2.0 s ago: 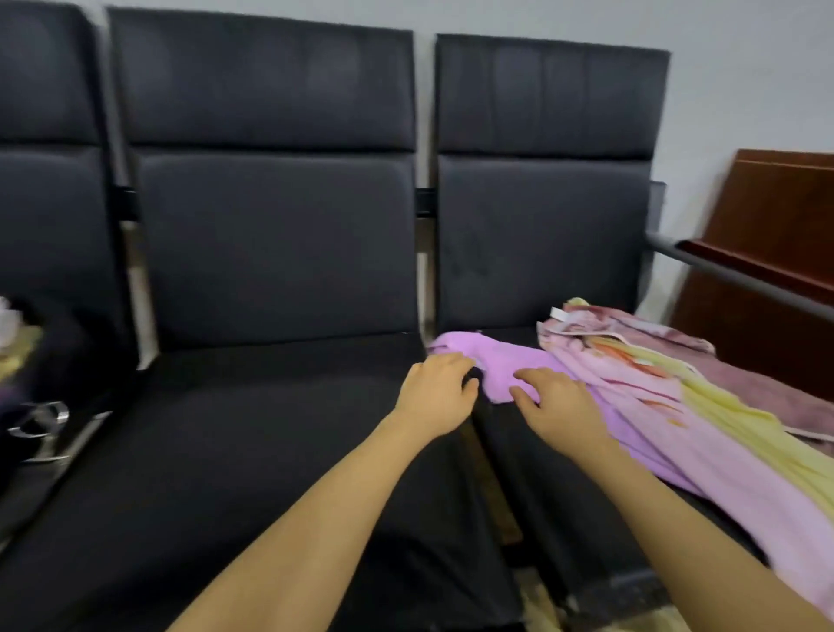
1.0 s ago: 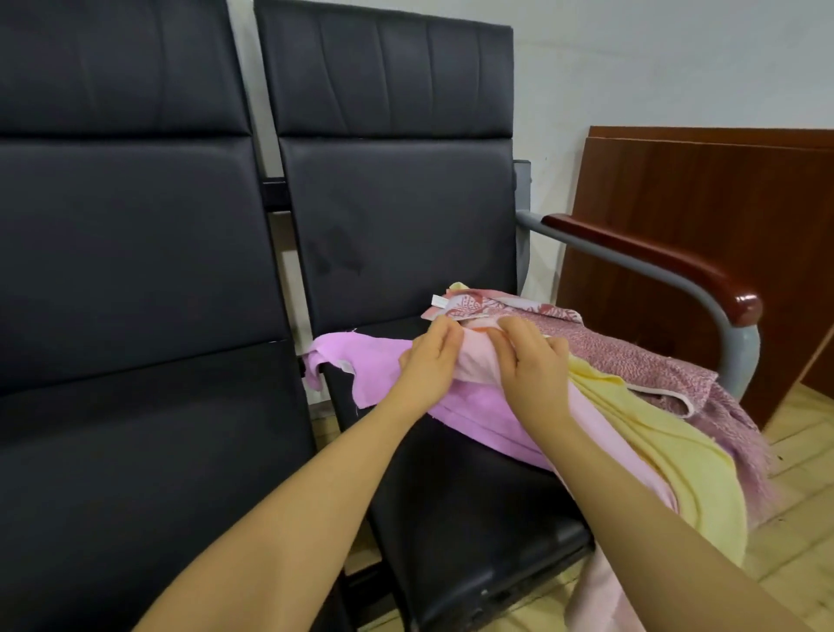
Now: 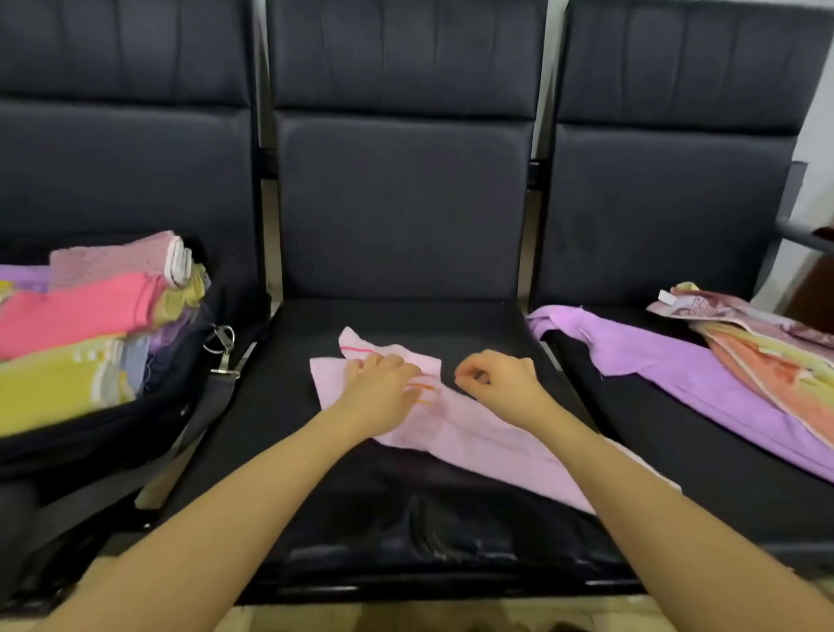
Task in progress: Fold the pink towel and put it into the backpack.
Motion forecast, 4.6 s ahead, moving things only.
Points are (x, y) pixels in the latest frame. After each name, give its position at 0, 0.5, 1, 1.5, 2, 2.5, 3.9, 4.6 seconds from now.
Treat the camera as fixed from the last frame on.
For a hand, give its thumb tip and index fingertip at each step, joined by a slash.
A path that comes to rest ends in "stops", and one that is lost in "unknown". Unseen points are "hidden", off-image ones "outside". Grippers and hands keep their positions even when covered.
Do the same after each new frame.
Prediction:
light pink towel: (469, 430) (476, 444) (449, 403) (453, 437) (456, 434) (438, 438) (399, 355) (394, 355)
left hand: (415, 382)/(420, 369) (445, 443)/(442, 433) (385, 336)/(392, 355) (401, 369)/(387, 367) (381, 433)/(367, 451) (346, 330)/(358, 331) (381, 79)/(366, 99) (331, 110)/(330, 113)
right hand: (461, 374)/(455, 375) (487, 411)/(490, 414) (509, 321)/(505, 330) (481, 362)/(478, 355) (485, 369)/(483, 376) (482, 323)/(477, 304) (440, 118)/(422, 132) (526, 128)/(519, 99)

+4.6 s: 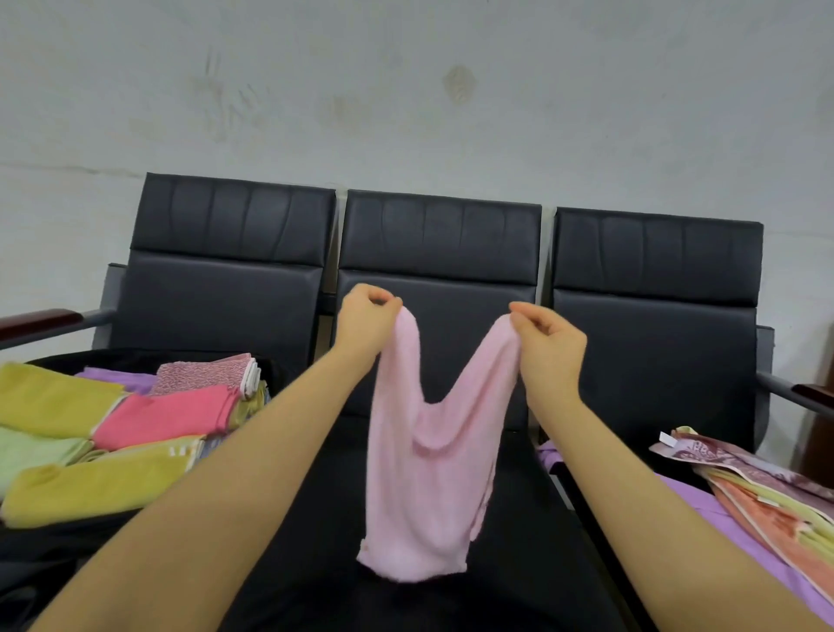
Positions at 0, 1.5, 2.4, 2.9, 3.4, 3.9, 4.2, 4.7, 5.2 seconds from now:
light pink towel: (433, 463) (423, 430) (427, 416) (434, 464) (437, 354) (432, 492) (434, 490) (423, 488) (415, 508)
left hand: (395, 299)/(394, 301) (311, 336)/(319, 301) (297, 280)/(296, 286) (327, 342)/(326, 348) (339, 321)/(338, 323) (328, 436)/(325, 444) (347, 419)/(345, 428) (336, 483)/(342, 450) (398, 424)/(395, 392)
right hand: (518, 318)/(513, 301) (556, 344)/(551, 316) (587, 295)/(578, 303) (562, 338)/(555, 357) (552, 327)/(540, 332) (536, 436)/(528, 447) (529, 440)/(527, 449) (449, 466)/(454, 447) (433, 489)/(434, 468)

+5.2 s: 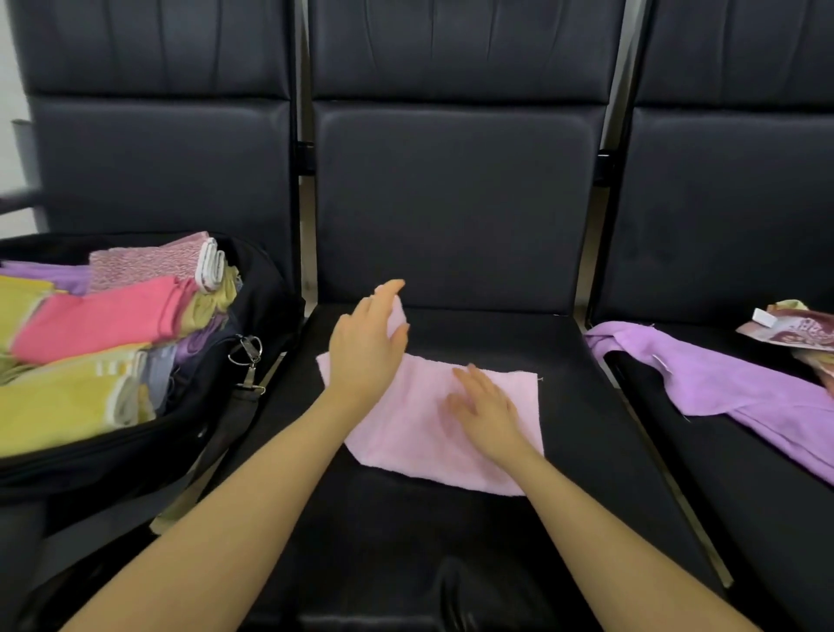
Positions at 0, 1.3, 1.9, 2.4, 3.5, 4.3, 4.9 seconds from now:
light pink towel: (430, 420) (470, 409) (471, 394) (425, 367) (150, 268) (128, 258) (128, 258)
purple towel: (723, 388) (723, 388) (723, 388) (723, 388) (723, 388) (723, 388) (795, 422)
left hand: (402, 320)/(396, 276) (431, 417)/(425, 411) (418, 365)/(401, 362) (378, 329)/(357, 329) (113, 252)/(95, 243) (357, 280)/(361, 254) (780, 423)/(773, 400)
right hand: (453, 393)/(455, 366) (499, 413)/(501, 421) (503, 376)/(547, 372) (464, 348)/(489, 351) (177, 248)/(218, 235) (411, 297)/(417, 270) (806, 461)/(820, 450)

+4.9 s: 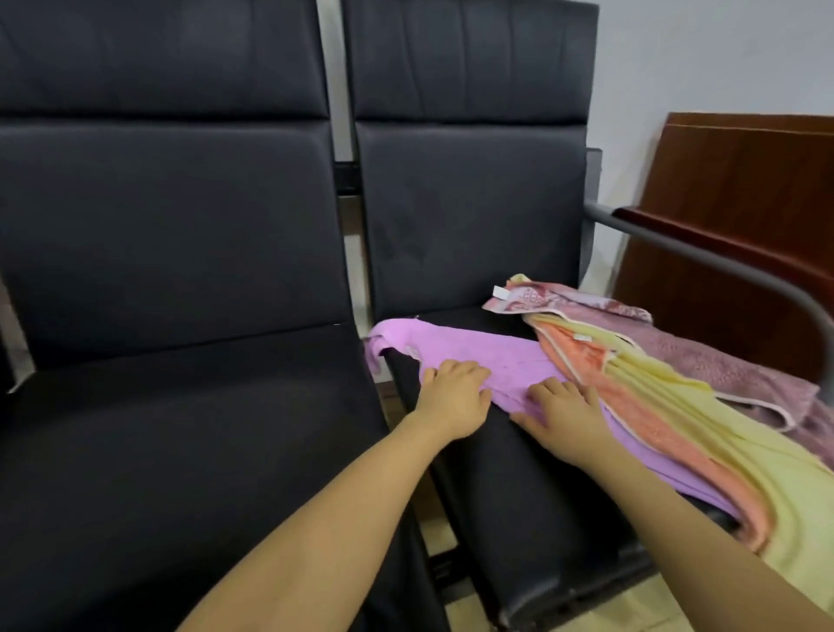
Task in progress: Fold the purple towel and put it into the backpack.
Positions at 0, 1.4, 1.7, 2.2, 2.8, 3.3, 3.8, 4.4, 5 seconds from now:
purple towel: (521, 375) (273, 267) (53, 226) (145, 541) (140, 533) (114, 537) outside (38, 562) (122, 556)
left hand: (487, 385)/(488, 365) (220, 66)/(246, 123) outside (58, 426)/(74, 416) outside/(6, 461) (85, 445)/(93, 441) outside (80, 334)/(93, 341) (101, 519)/(122, 526)
right hand: (513, 409)/(526, 397) (337, 88)/(340, 118) outside/(170, 36) (113, 428)/(107, 427) (150, 447)/(154, 452) (115, 412)/(108, 427) (139, 283)/(111, 275) (174, 365)/(157, 352) (175, 489)/(183, 503)

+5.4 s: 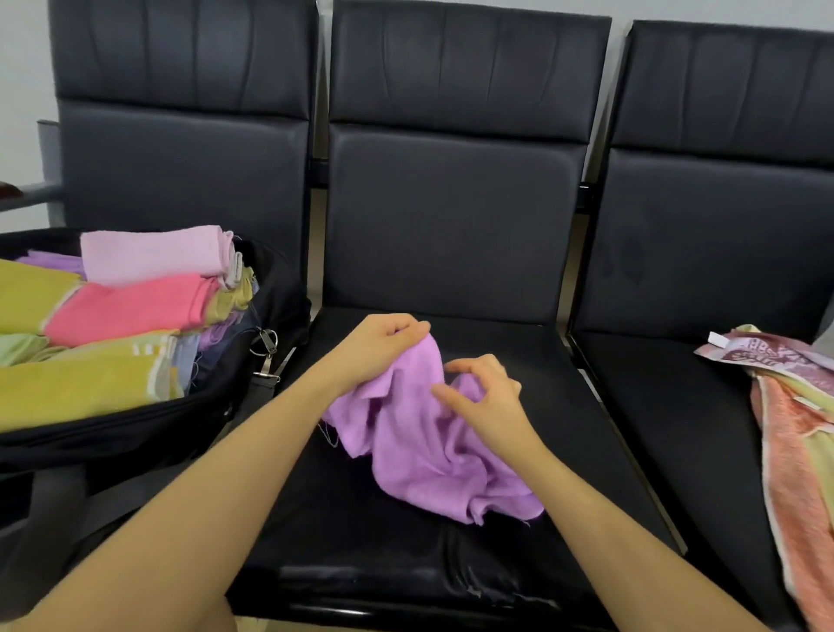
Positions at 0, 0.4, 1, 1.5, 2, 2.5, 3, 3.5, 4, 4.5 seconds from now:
purple towel: (427, 437) (442, 446) (456, 418) (459, 371) (459, 366) (468, 344) (481, 299) (475, 393) (494, 369) (473, 364)
left hand: (427, 324)/(415, 354) (426, 385)/(405, 398) (393, 323)/(382, 330) (323, 178)/(353, 133) (321, 187)/(332, 159) (308, 139)/(320, 141) (304, 30)/(290, 68) (318, 197)/(325, 193) (318, 169)/(316, 159) (315, 165)/(310, 178)
right hand: (435, 384)/(439, 379) (470, 385)/(476, 401) (525, 357)/(512, 358) (637, 168)/(635, 141) (637, 207)/(650, 184) (681, 192)/(680, 164) (785, 99)/(758, 98) (707, 200)/(674, 197) (744, 168)/(722, 155) (698, 189)/(683, 195)

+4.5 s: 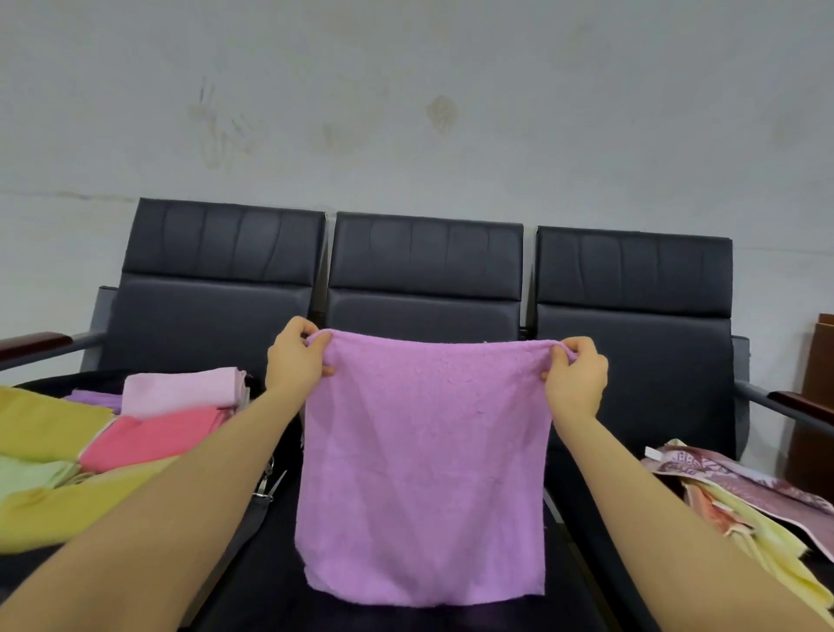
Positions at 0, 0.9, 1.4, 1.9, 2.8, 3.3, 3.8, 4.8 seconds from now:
purple towel: (424, 466) (424, 412) (422, 517) (421, 508) (396, 547) (428, 544) (424, 530) (431, 514)
left hand: (322, 333)/(318, 342) (322, 371)/(326, 376) (332, 459)/(329, 468) (351, 449)/(336, 444) (382, 470)/(385, 447) (408, 535)/(412, 514) (406, 548)/(409, 527) (401, 505)/(392, 503)
right hand: (564, 345)/(557, 348) (536, 383)/(530, 381) (517, 467)/(509, 470) (493, 455)/(499, 448) (418, 527)/(418, 511) (440, 522)/(435, 507) (430, 548)/(428, 535) (466, 531)/(474, 536)

